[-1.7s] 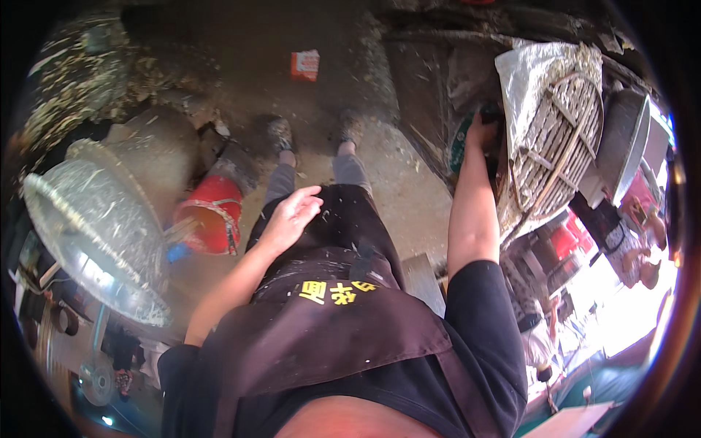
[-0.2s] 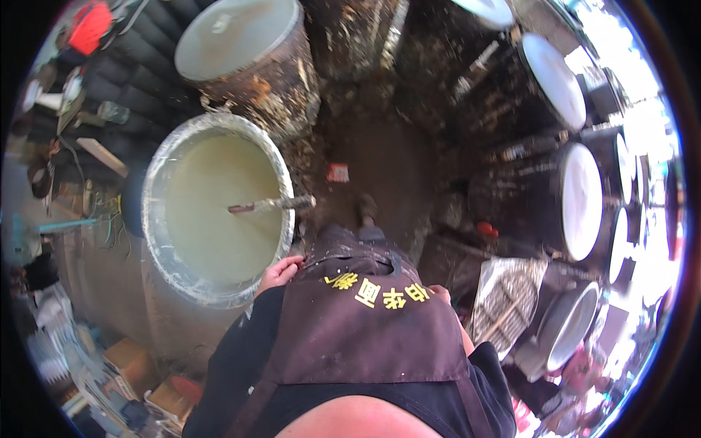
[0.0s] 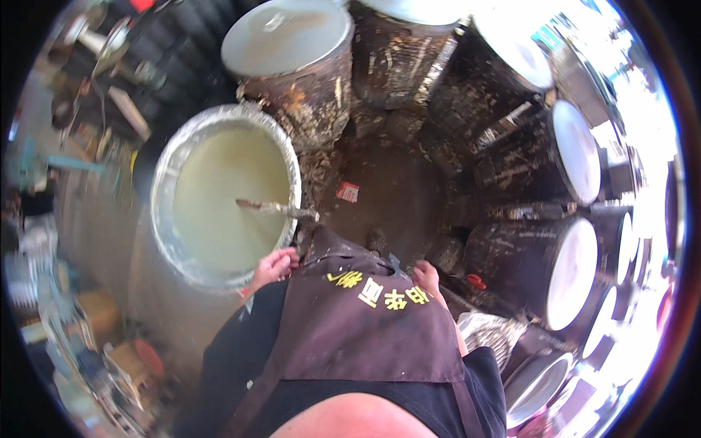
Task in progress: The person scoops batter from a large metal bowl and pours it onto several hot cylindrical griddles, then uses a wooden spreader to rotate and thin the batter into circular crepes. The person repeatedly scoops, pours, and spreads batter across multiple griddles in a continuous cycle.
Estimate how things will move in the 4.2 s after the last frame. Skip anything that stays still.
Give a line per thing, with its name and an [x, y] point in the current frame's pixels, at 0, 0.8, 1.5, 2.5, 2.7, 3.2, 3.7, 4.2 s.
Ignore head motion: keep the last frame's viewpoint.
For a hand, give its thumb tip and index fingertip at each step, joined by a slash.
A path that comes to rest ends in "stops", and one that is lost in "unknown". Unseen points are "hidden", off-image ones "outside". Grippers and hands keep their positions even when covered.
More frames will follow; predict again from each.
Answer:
long wooden batter spreader: [274, 208] [268, 211] [267, 208] [265, 208] [261, 209] [276, 214] [276, 208] [288, 190]
long-handled metal ladle: hidden [261, 298] [269, 285] [247, 304] [245, 321] [197, 290] [222, 228] [236, 203]
left hand: [288, 257]/[294, 250] [305, 297]/[307, 293] [284, 291]/[283, 290] [285, 320]/[273, 315] [279, 334]/[265, 334] [243, 323]/[239, 318] [244, 263]/[230, 256] [256, 257]/[247, 244]
right hand: [413, 269]/[414, 265] [315, 210]/[308, 200] [322, 205]/[313, 191] [320, 205]/[311, 190] [326, 208]/[314, 193] [331, 222]/[333, 223] [345, 224]/[333, 219] [329, 213]/[330, 213]

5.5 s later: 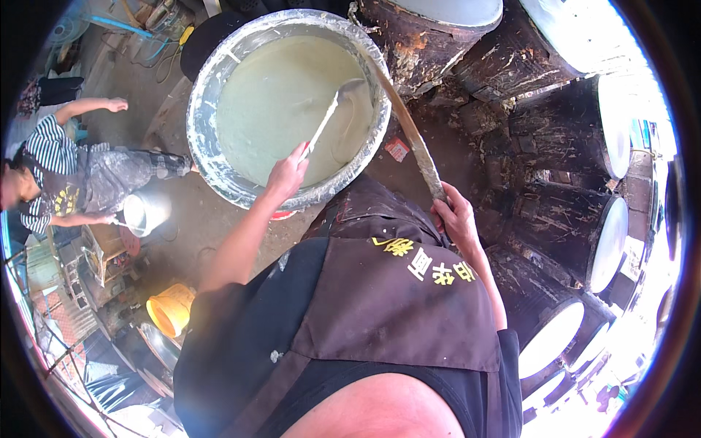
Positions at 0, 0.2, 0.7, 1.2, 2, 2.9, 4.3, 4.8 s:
long wooden batter spreader: [409, 129] [418, 130] [409, 148] [403, 151] [410, 168] [422, 134] [388, 140] [484, 146]
long-handled metal ladle: [326, 118] [323, 161] [336, 149] [339, 154] [349, 165] [326, 138] [283, 80] [401, 119]
left hand: [307, 164]/[304, 147] [301, 196]/[302, 177] [330, 178]/[334, 176] [320, 186]/[339, 186] [338, 190]/[356, 189] [324, 177]/[321, 160] [268, 149]/[278, 120] [343, 141]/[331, 167]
right hand: [435, 204]/[435, 185] [445, 209]/[445, 190] [446, 222]/[444, 200] [445, 223]/[444, 197] [447, 230]/[444, 205] [453, 217]/[451, 196] [443, 213]/[435, 189] [459, 216]/[475, 190]

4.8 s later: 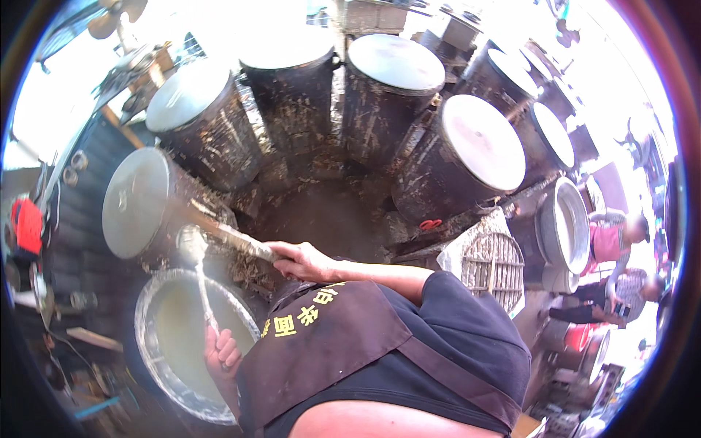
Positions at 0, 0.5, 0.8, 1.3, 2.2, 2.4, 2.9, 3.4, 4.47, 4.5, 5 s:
long wooden batter spreader: [228, 233] [327, 115] [355, 95] [304, 64] [308, 62] [300, 65] [353, 46] [331, 52] [328, 48] [325, 48] [305, 46]
long-handled metal ladle: [203, 285] [270, 167] [294, 137] [249, 101] [238, 71] [250, 62] [292, 29] [291, 46] [211, 42] [209, 44] [197, 47]
left hand: [207, 326]/[215, 343] [248, 210]/[254, 210] [275, 168]/[283, 159] [233, 128]/[240, 120] [220, 88]/[227, 85] [231, 79]/[240, 77] [285, 41]/[288, 38] [275, 59]/[276, 49] [199, 66]/[207, 66] [196, 68]/[205, 69] [183, 76]/[194, 75]
right hand: [279, 266]/[264, 245] [350, 171]/[348, 155] [368, 139]/[369, 125] [319, 91]/[316, 76] [342, 92]/[332, 74] [339, 98]/[325, 78] [366, 80]/[366, 64] [341, 88]/[341, 71] [323, 73]/[325, 61] [324, 73]/[327, 61] [310, 70]/[309, 56]

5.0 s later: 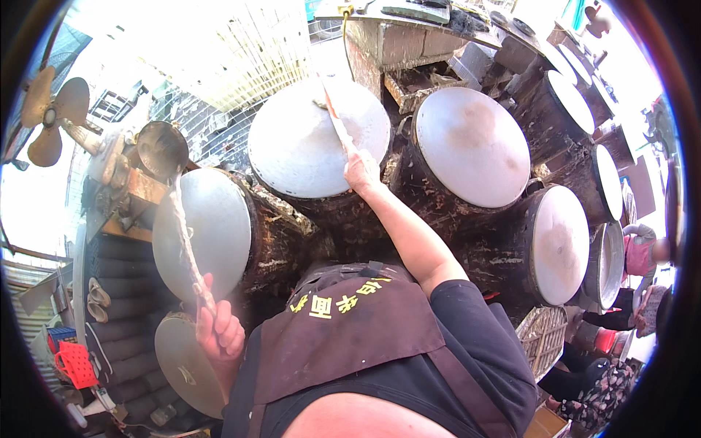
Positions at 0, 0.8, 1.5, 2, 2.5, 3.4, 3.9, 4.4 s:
long wooden batter spreader: [337, 123] [321, 124] [328, 107] [303, 128] [307, 129] [308, 116] [311, 140] [324, 147]
long-handled metal ladle: [182, 224] [183, 234] [188, 240] [188, 244] [189, 248] [190, 250] [188, 256] [180, 269]
left hand: [198, 309]/[206, 278] [209, 320]/[212, 288] [223, 324]/[222, 294] unknown
right hand: [354, 163]/[347, 137] [350, 152]/[335, 136] [359, 141]/[347, 124] [351, 149]/[330, 137] [367, 142]/[344, 132] [367, 120]/[351, 117] [371, 124]/[356, 122] [391, 109]/[379, 114]

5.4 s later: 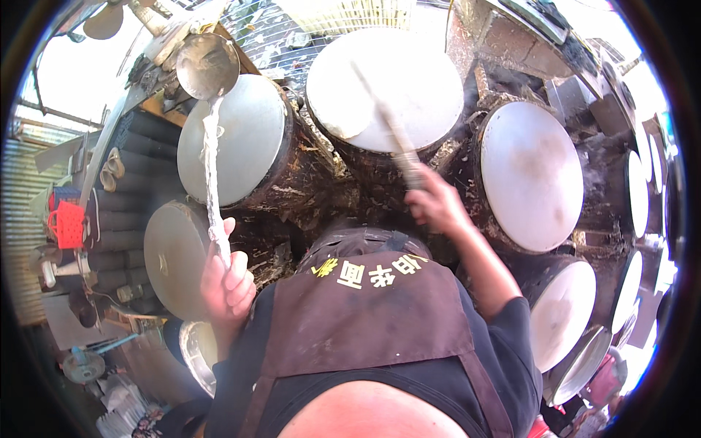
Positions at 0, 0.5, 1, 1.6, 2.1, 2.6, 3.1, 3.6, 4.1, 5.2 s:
long wooden batter spreader: [387, 120] [367, 152] [375, 168] [407, 166] [435, 148] [458, 87] [458, 105] [425, 111] [443, 119] [408, 130]
long-handled metal ladle: [211, 159] [175, 177] [196, 172] [227, 154] [244, 142] [252, 131] [292, 130] [268, 142] [256, 157] [271, 180]
left hand: [213, 254]/[226, 221] [178, 271]/[192, 238] [189, 257]/[205, 228] [209, 253]/[234, 219] [216, 244]/[241, 213] [219, 238]/[245, 206] [241, 240]/[269, 210] [227, 246]/[255, 217] [222, 255]/[248, 226] [243, 238]/[270, 222]
right hand: [413, 197]/[412, 166] [381, 221]/[383, 199] [389, 222]/[393, 201] [426, 210]/[429, 190] [448, 189]/[449, 171] [457, 126]/[458, 113] [449, 139]/[454, 123] [431, 156]/[436, 130] [434, 170]/[443, 143] [461, 194]/[455, 169]

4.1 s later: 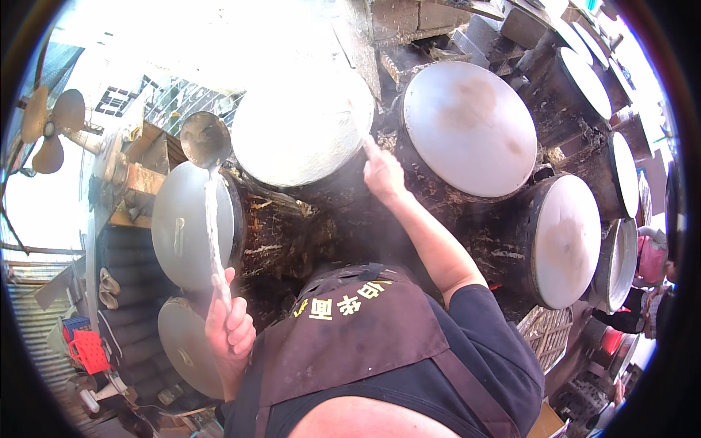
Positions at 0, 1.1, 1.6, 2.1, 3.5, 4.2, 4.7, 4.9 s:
long wooden batter spreader: [357, 118] [331, 142] [360, 173] [373, 187] [241, 189] [231, 324] [226, 366] [183, 297]
long-handled metal ladle: [212, 214] [233, 229] [257, 157] [256, 192] [220, 345] [218, 393] outside outside
left hand: [214, 301]/[229, 272] [229, 285]/[247, 264] [267, 188]/[271, 192] [244, 227]/[270, 208] [247, 393]/[239, 374] [249, 422]/[238, 405] outside outside
right hand: [371, 164]/[367, 138] [403, 170]/[386, 153] [372, 224]/[373, 197] [385, 229]/[382, 202] [271, 198]/[254, 190] [266, 316]/[241, 316] [250, 326]/[237, 336] [218, 288]/[203, 289]

